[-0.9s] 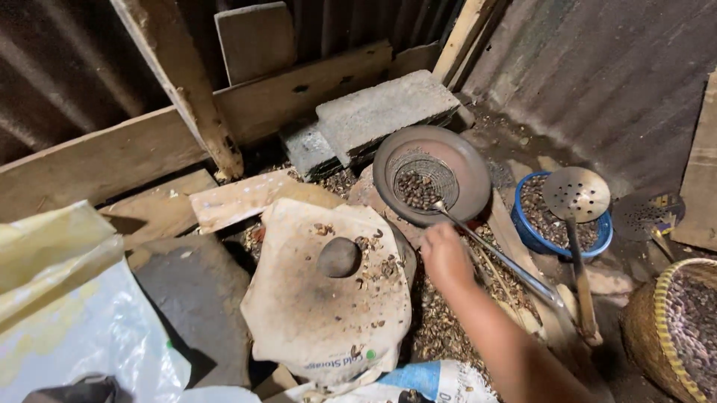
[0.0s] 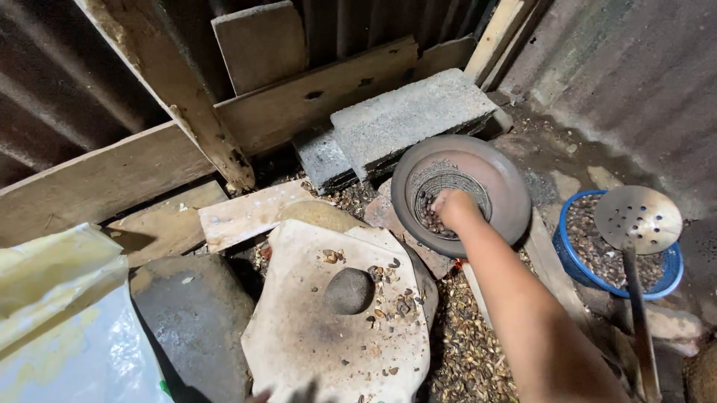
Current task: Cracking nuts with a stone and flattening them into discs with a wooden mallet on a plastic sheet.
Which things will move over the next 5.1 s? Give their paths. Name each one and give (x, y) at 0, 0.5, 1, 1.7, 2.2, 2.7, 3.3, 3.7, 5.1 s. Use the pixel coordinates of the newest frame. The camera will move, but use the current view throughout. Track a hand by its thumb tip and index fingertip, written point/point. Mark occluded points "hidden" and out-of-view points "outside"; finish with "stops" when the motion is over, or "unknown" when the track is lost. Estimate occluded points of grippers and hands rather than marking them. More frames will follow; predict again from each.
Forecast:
round grey stone: (348, 291) (348, 297) (388, 323) (365, 339) (353, 326) (328, 336) (344, 330) (354, 324) (321, 331)
handful of nuts: (438, 213) (325, 328) (323, 343) (317, 347) (313, 343) (316, 350) (319, 358) (314, 369) (314, 369)
right hand: (438, 207)/(438, 210) (355, 312)/(335, 271) (385, 339)/(384, 300) (361, 349)/(363, 312) (351, 337)/(352, 302) (331, 351)/(325, 322) (347, 354)/(336, 324) (357, 341)/(351, 306) (325, 349)/(320, 316)

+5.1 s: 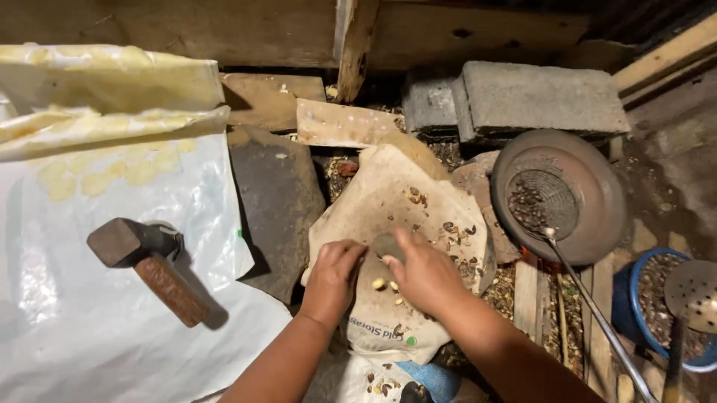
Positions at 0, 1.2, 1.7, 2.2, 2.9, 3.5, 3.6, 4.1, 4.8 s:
round grey stone: (388, 247) (367, 248) (374, 247) (371, 231) (415, 230) stops
handful of nuts: (383, 284) (383, 284) (383, 284) (383, 284) (383, 284) (383, 284) (383, 284) (383, 284) (435, 298)
left hand: (361, 260)/(364, 248) (352, 261)/(349, 243) (352, 249)/(359, 235) (353, 256)/(350, 242) (313, 288)/(326, 296) (324, 345)/(327, 336) (319, 345)/(325, 331) (351, 345)/(339, 362) (367, 263)/(368, 249)
right hand: (388, 263)/(391, 234) (371, 260)/(368, 230) (377, 263)/(375, 231) (373, 254)/(373, 222) (415, 358)/(413, 359) (386, 390)/(385, 384) (401, 354)/(406, 367) (408, 286)/(403, 278) (381, 291)/(384, 281)

